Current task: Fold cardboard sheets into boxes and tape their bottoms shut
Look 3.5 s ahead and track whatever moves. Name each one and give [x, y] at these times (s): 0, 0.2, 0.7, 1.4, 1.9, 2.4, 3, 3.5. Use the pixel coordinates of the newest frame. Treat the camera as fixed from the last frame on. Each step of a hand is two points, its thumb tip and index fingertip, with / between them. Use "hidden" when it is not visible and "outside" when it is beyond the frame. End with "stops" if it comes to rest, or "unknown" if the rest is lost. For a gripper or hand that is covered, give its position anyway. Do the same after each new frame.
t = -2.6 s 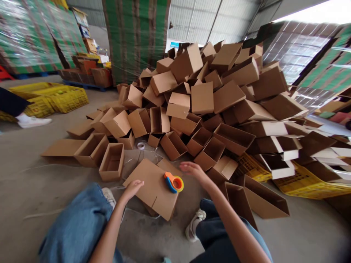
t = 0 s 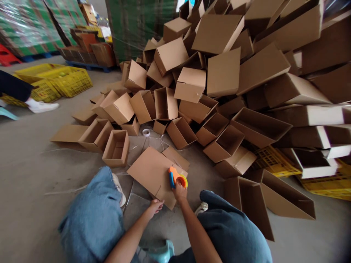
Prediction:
cardboard sheet / box blank: [154, 176] [153, 177] [154, 181] [155, 191] [147, 195] [150, 197] [153, 183] [155, 185]
orange and blue tape dispenser: [178, 178] [178, 179] [180, 179] [171, 210] stops
left hand: [168, 199]/[162, 205] [167, 197]/[162, 203] [156, 194]/[154, 200] [163, 205]/[153, 207] [151, 181]/[145, 178] [149, 187]/[146, 175] [129, 182]/[130, 185] [137, 185]/[130, 170]
right hand: [174, 189]/[175, 183] [175, 188]/[176, 181] [179, 183]/[180, 177] [160, 173]/[156, 173] [150, 189]/[151, 183] [155, 191]/[154, 193] [178, 178]/[177, 179] [178, 175]/[181, 179]

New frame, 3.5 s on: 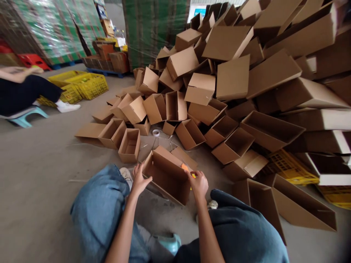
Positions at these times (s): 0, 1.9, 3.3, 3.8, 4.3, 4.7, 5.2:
left hand: [149, 177]/[143, 163] [148, 170]/[147, 167] [142, 168]/[146, 172] [146, 170]/[149, 169] [148, 171]/[151, 169] [148, 171]/[150, 167] [152, 174]/[149, 169]
right hand: [187, 169]/[190, 174] [193, 181]/[188, 179] [192, 179]/[184, 181] [187, 182]/[181, 181] [187, 181]/[184, 178] [186, 182]/[184, 181] [183, 183]/[182, 182]

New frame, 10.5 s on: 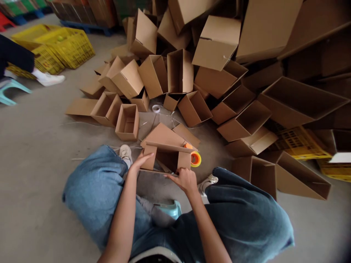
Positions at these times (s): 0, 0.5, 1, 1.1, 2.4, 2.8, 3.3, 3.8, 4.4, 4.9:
left hand: [154, 153]/[151, 148] [154, 153]/[151, 148] [154, 153]/[150, 149] [154, 153]/[150, 149] [155, 158]/[150, 148] [155, 158]/[149, 147] [154, 158]/[149, 147] [154, 157]/[150, 148] [152, 156]/[150, 146] [146, 151]/[150, 146]
right hand: [166, 174]/[177, 177] [166, 173]/[177, 176] [167, 171]/[177, 175] [167, 170]/[177, 173] [168, 163]/[174, 151] [164, 170]/[168, 148] [169, 168]/[169, 149] [168, 170]/[168, 154] [167, 166]/[166, 159] [168, 162]/[166, 163]

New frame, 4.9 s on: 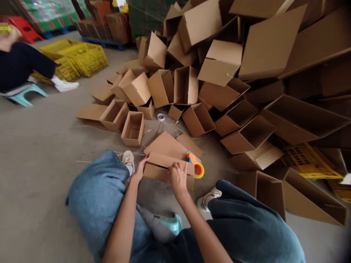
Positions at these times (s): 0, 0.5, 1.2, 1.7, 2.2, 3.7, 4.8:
left hand: [150, 158]/[153, 153] [154, 160]/[152, 152] [157, 163]/[152, 153] stops
right hand: [171, 170]/[169, 171] [169, 164]/[167, 165] stops

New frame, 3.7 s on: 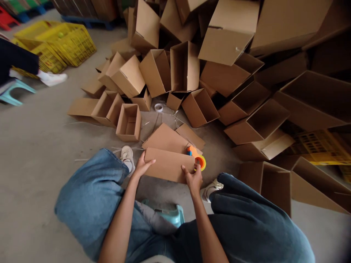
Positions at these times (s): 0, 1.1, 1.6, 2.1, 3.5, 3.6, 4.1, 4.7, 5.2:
cardboard sheet / box blank: [168, 165] [167, 164] [167, 164] [168, 163] [167, 155] [168, 153] [168, 153] [171, 156] [181, 159]
orange and blue tape dispenser: [196, 158] [196, 158] [196, 158] [196, 158] [196, 158] [196, 158] [197, 159] [210, 143] [224, 138]
right hand: [184, 166]/[192, 164] [190, 167]/[191, 163] [190, 167]/[192, 163] [191, 167]/[193, 162] [181, 161]/[190, 159] [180, 158]/[190, 157] [191, 162]/[194, 162] [219, 145]/[216, 149] [256, 139]/[247, 146]

